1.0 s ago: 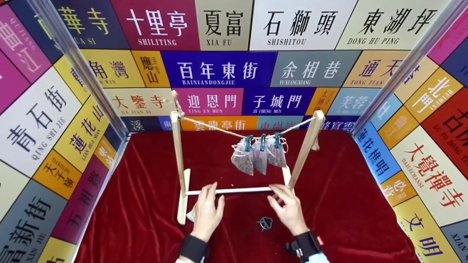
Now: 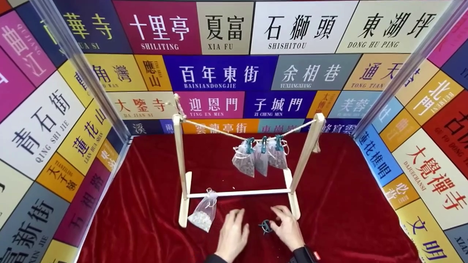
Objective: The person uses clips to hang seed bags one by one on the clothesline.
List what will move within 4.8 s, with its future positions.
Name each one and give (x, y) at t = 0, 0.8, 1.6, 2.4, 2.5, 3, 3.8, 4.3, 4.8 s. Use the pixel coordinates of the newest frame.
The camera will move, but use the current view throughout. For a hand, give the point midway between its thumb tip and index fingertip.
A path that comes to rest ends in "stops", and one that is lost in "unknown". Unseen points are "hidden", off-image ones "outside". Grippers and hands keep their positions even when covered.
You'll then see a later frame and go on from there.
teal plastic clip: (265, 226) (265, 226) (255, 212) (246, 218) (245, 219) (246, 222) (253, 215) (254, 215) (251, 212)
left hand: (249, 212) (258, 219) (249, 210) (252, 216) (251, 217) (246, 217) (215, 192) (217, 194) (213, 204)
right hand: (275, 211) (272, 221) (259, 210) (256, 212) (256, 213) (255, 216) (262, 209) (263, 208) (260, 206)

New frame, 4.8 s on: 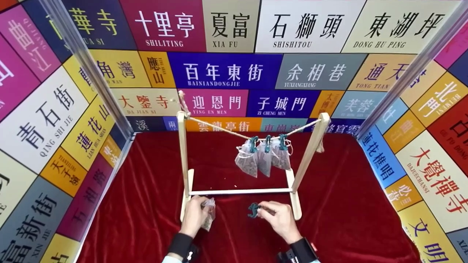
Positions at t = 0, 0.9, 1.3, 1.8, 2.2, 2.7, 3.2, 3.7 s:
teal plastic clip: (253, 210) (252, 184) (251, 149) (247, 135) (246, 136) (238, 137) (236, 141) (238, 141)
white mesh seed bag: (208, 215) (222, 195) (231, 172) (233, 160) stops
left hand: (215, 202) (227, 181) (235, 158) (238, 145) (238, 143) (238, 139) (233, 136) (233, 139)
right hand: (262, 205) (262, 181) (261, 147) (255, 130) (253, 130) (248, 130) (244, 138) (244, 139)

